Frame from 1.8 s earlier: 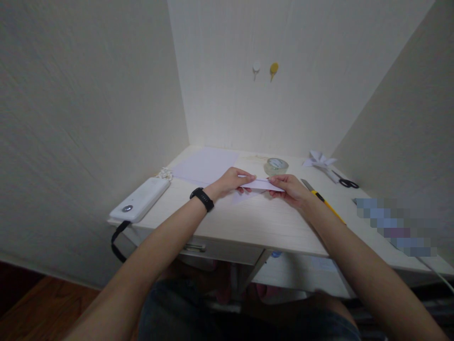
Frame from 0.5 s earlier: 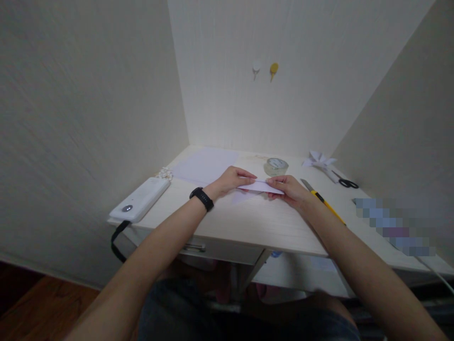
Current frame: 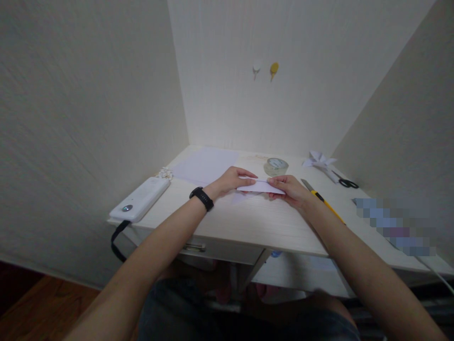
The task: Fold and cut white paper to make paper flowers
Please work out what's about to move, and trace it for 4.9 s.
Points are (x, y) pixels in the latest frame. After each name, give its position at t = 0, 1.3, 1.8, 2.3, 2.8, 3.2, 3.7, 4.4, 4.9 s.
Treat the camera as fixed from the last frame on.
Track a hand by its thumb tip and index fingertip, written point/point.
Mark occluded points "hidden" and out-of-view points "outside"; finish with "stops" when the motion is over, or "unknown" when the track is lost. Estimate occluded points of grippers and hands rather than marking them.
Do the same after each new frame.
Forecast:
right hand: (267, 182)/(266, 186) (269, 181)/(268, 184) (268, 184)/(268, 183) (268, 184)/(267, 184) (267, 185)/(267, 184) (268, 183)/(267, 183) (268, 183)/(266, 180) stops

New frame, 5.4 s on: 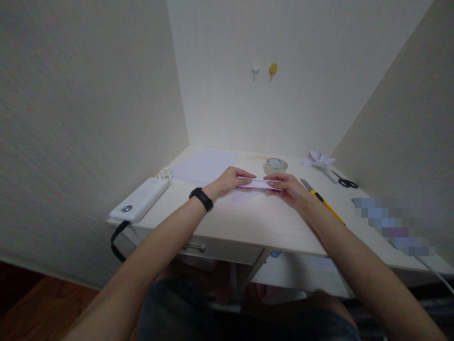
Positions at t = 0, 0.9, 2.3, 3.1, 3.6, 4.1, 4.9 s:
left hand: (252, 183)/(255, 178) (256, 183)/(258, 180) (257, 183)/(257, 182) (257, 184)/(257, 184) (258, 186)/(258, 185) (258, 187)/(257, 184) (258, 184)/(257, 189)

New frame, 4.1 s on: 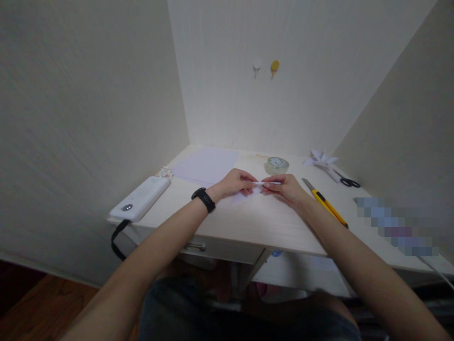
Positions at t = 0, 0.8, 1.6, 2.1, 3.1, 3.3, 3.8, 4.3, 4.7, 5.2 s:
white paper piece for stem: (260, 184) (260, 184) (260, 184) (260, 185) (261, 155) (268, 162) (271, 162) stops
yellow utility knife: (326, 203) (326, 203) (326, 203) (326, 203) (326, 203) (324, 192) (321, 193) (303, 179) (290, 170) (293, 169)
left hand: (259, 187)/(258, 184) (259, 183)/(258, 188) (258, 181)/(257, 186) (259, 185)/(256, 188) (264, 163)/(260, 159) (265, 168)/(263, 165) (268, 165)/(265, 166) stops
right hand: (263, 186)/(262, 182) (263, 185)/(262, 183) (263, 183)/(263, 181) (262, 182)/(263, 182) (306, 175)/(305, 177) (309, 192)/(321, 193) (312, 194)/(319, 199) unknown

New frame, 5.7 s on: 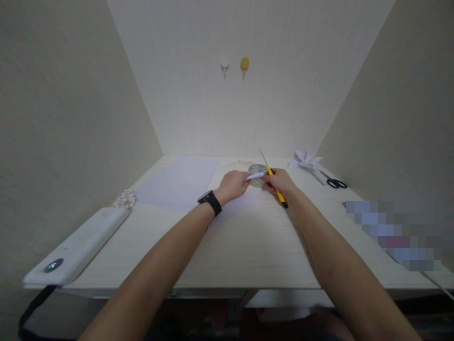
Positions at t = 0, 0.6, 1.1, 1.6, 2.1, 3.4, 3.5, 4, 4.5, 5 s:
white paper piece for stem: (255, 176) (247, 172) (248, 172) (250, 172) (249, 173) (247, 171) (247, 171) (244, 169) (242, 169) (233, 166)
yellow utility knife: (275, 185) (275, 185) (273, 187) (273, 187) (274, 188) (270, 213) (271, 213) (282, 220) (268, 181) (272, 182)
left hand: (249, 180)/(248, 183) (244, 180)/(244, 183) (250, 181)/(248, 181) (249, 177)/(248, 181) (249, 183)/(247, 187) (245, 182)/(243, 184) (245, 182)/(243, 184) (241, 181)/(240, 182) (240, 182)/(239, 182) (235, 180)/(234, 179)
right hand: (260, 177)/(262, 178) (259, 174)/(264, 178) (258, 174)/(262, 179) (257, 174)/(262, 179) (258, 176)/(261, 180) (260, 204)/(265, 204) (259, 204)/(264, 204) (266, 209)/(273, 213) (254, 173)/(260, 172) (260, 171)/(265, 172)

